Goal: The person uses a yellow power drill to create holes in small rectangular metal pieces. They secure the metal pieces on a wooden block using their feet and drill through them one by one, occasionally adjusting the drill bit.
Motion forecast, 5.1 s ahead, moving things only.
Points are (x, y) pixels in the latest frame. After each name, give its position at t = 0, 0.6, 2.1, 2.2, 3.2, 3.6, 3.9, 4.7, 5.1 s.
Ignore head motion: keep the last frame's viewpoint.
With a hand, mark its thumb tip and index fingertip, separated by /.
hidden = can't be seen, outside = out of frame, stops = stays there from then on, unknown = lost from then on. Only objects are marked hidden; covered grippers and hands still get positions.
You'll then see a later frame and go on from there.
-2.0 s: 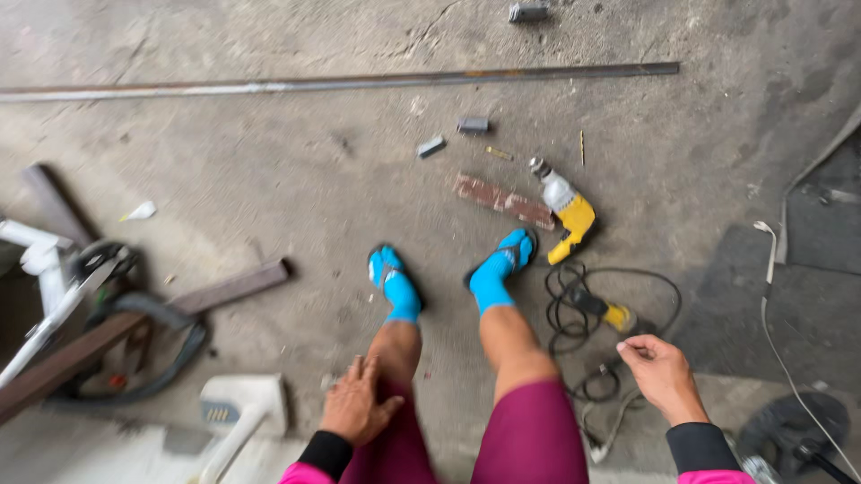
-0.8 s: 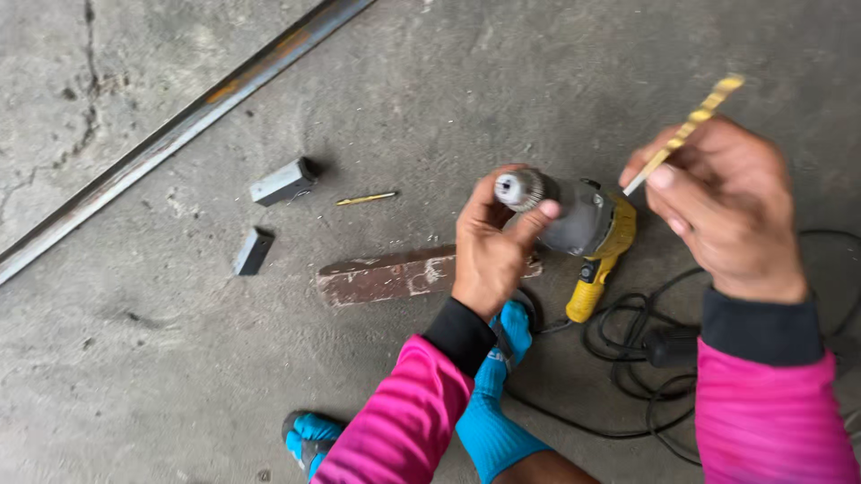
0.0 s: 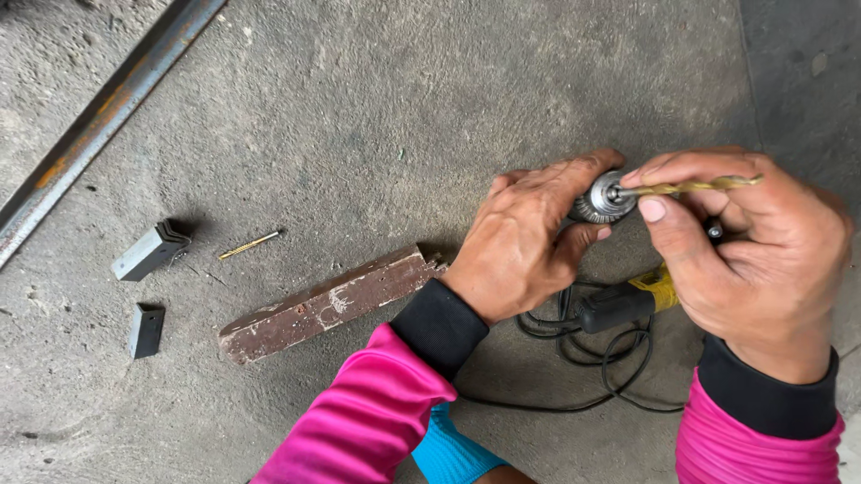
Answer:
yellow power drill: (599, 204) (616, 204) (512, 187) (502, 183) (532, 190) (555, 207) (569, 201) (571, 216) (568, 213)
gold twist drill bit: (689, 187) (681, 193) (622, 234) (630, 235) (615, 161) (571, 178) (512, 181) (581, 190) (597, 191)
black chuck key: (714, 231) (726, 240) hidden hidden (592, 200) (606, 190) (571, 170) (587, 187) (590, 187)
left hand: (604, 232)/(619, 157) (633, 233)/(638, 142) (609, 247)/(581, 182) (607, 251)/(578, 185) (577, 202)/(568, 117) (546, 212)/(558, 130) (543, 214)/(528, 145) (576, 217)/(570, 148) (586, 210)/(580, 152)
right hand: (655, 195)/(661, 168) (658, 220)/(675, 163) (576, 227)/(582, 171) (574, 222)/(581, 165) (608, 209)/(602, 190) (608, 199)/(609, 183) (575, 180)/(574, 161) (614, 155)/(586, 181) (608, 165)/(583, 181)

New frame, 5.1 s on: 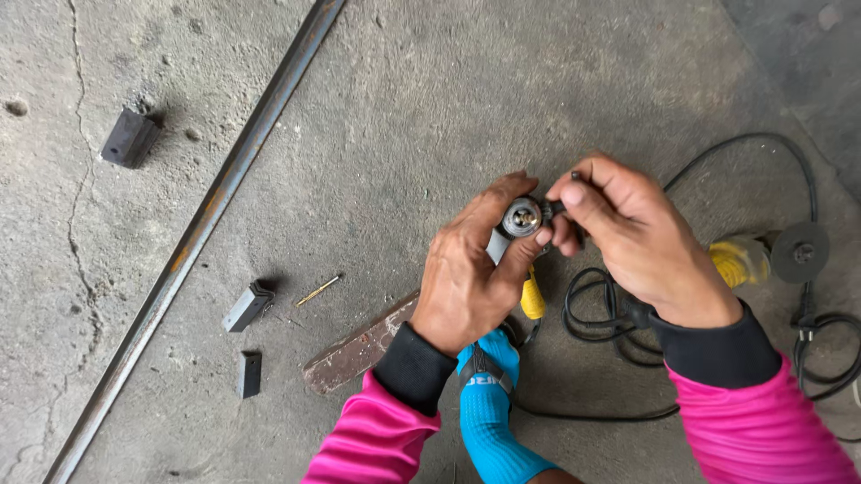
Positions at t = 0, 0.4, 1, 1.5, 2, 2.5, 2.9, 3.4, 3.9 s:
yellow power drill: (518, 239) (519, 236) (524, 240) (539, 227) (550, 215) (541, 215) (539, 221) (522, 239) (523, 238)
gold twist drill bit: (527, 219) (520, 214) (520, 225) (548, 217) (576, 208) (568, 205) (567, 210) (533, 224) (531, 230)
black chuck key: (558, 207) (562, 203) (552, 207) (574, 203) (586, 200) (581, 193) (606, 184) (572, 210) (571, 214)
left hand: (548, 231)/(532, 182) (542, 233)/(525, 179) (544, 244)/(529, 187) (567, 229)/(553, 184) (580, 221)/(568, 187) (574, 215)/(558, 184) (571, 224)/(551, 179) (554, 238)/(535, 176) (552, 241)/(539, 188)
right hand: (567, 185)/(553, 202) (568, 191)/(556, 191) (562, 220)/(557, 206) (603, 201)/(575, 199) (614, 176)/(591, 195) (603, 167)/(583, 196) (620, 181)/(615, 173) (571, 217)/(576, 201) (588, 215)/(570, 212)

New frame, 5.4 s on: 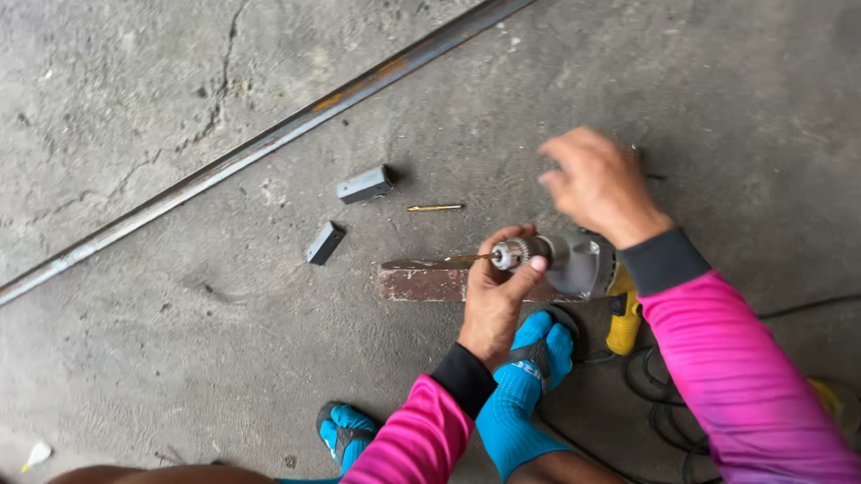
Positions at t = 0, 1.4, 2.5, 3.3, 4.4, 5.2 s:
yellow power drill: (589, 266) (575, 349) (708, 398) (681, 406) (664, 378) (603, 363)
gold twist drill bit: (470, 257) (475, 204) (633, 228) (586, 226) (556, 218) (521, 225)
small gray rectangular metal piece: (365, 183) (365, 183) (375, 185) (430, 276) (436, 271) (444, 279)
left hand: (540, 262)/(526, 230) (534, 254)/(548, 268) (374, 214)/(369, 178) (426, 289)/(428, 263) (430, 288)/(435, 256) (430, 311)/(433, 263)
right hand: (549, 177)/(548, 151) (671, 388)/(658, 364) (674, 473)/(688, 441) outside/(671, 454) (657, 479)/(666, 424) (620, 472)/(639, 419)

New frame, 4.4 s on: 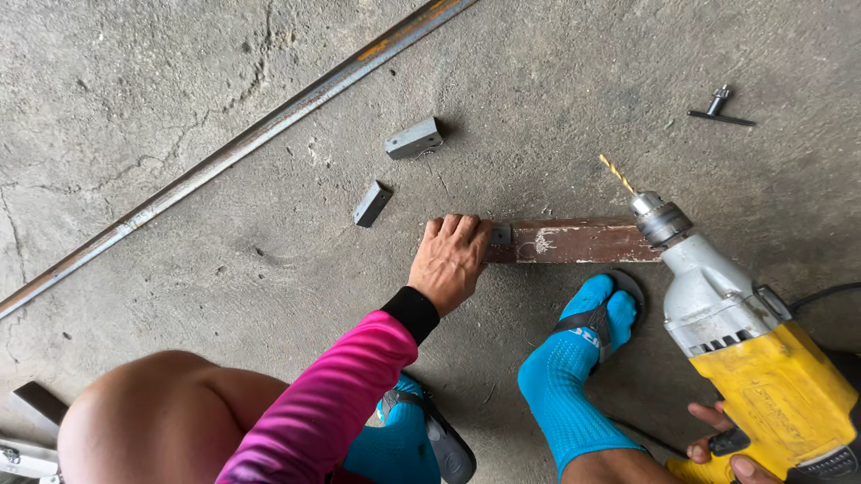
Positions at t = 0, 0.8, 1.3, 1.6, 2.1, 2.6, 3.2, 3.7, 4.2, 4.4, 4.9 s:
yellow power drill: (747, 347) (679, 332) (698, 322) (692, 317) (730, 375) (608, 368) (536, 333) (624, 397) (622, 376) (608, 373) (524, 366)
gold twist drill bit: (618, 173) (583, 182) (597, 171) (589, 172) (598, 239) (507, 274) (469, 242) (514, 275) (514, 259) (506, 256) (465, 249)
small gray rectangular metal piece: (492, 237) (499, 245) (515, 241) (513, 241) (503, 250) hidden hidden hidden hidden hidden (464, 236)
left hand: (485, 256)/(489, 220) (480, 280)/(483, 228) (497, 281)/(498, 223) (498, 285)/(497, 219) (357, 292)/(341, 269) outside/(354, 481) (372, 398)/(380, 388) (456, 225)/(452, 224) (455, 223)/(452, 239) (448, 229)/(447, 233) (455, 220)/(452, 217)
right hand: (737, 453)/(748, 397) (704, 450)/(721, 392) (731, 441)/(741, 385) (722, 430)/(728, 374) outside/(755, 457) outside (570, 457)/(595, 445) outside/(643, 473) outside/(603, 437) outside/(600, 439) outside/(588, 435)

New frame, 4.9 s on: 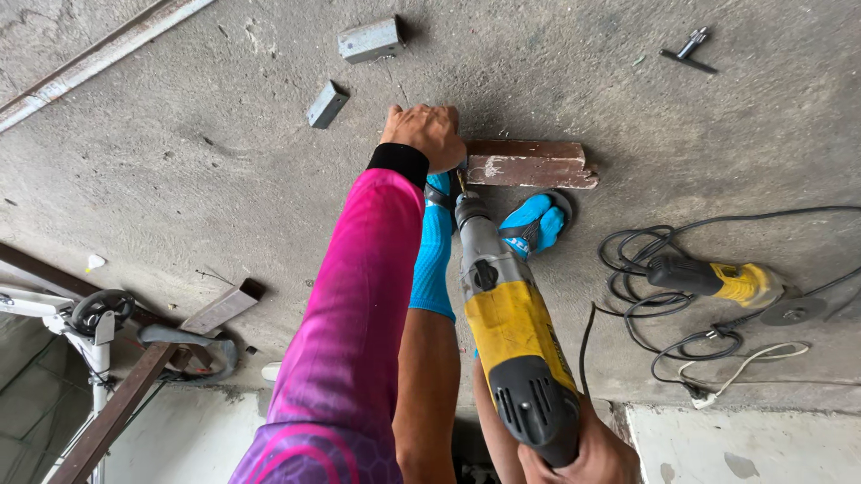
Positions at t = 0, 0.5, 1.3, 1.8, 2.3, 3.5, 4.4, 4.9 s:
yellow power drill: (509, 316) (503, 308) (503, 308) (495, 305) (487, 291) stops
left hand: (451, 140)/(447, 130) (449, 150)/(452, 125) (456, 150)/(453, 134) (456, 145)/(457, 127) (520, 345)/(441, 280) (484, 319)/(445, 281) stops
right hand: (531, 443)/(558, 386) (526, 435)/(556, 378) (527, 435)/(558, 382) (506, 410)/(544, 371) (507, 399)/(532, 364) (495, 396)/(524, 352) stops

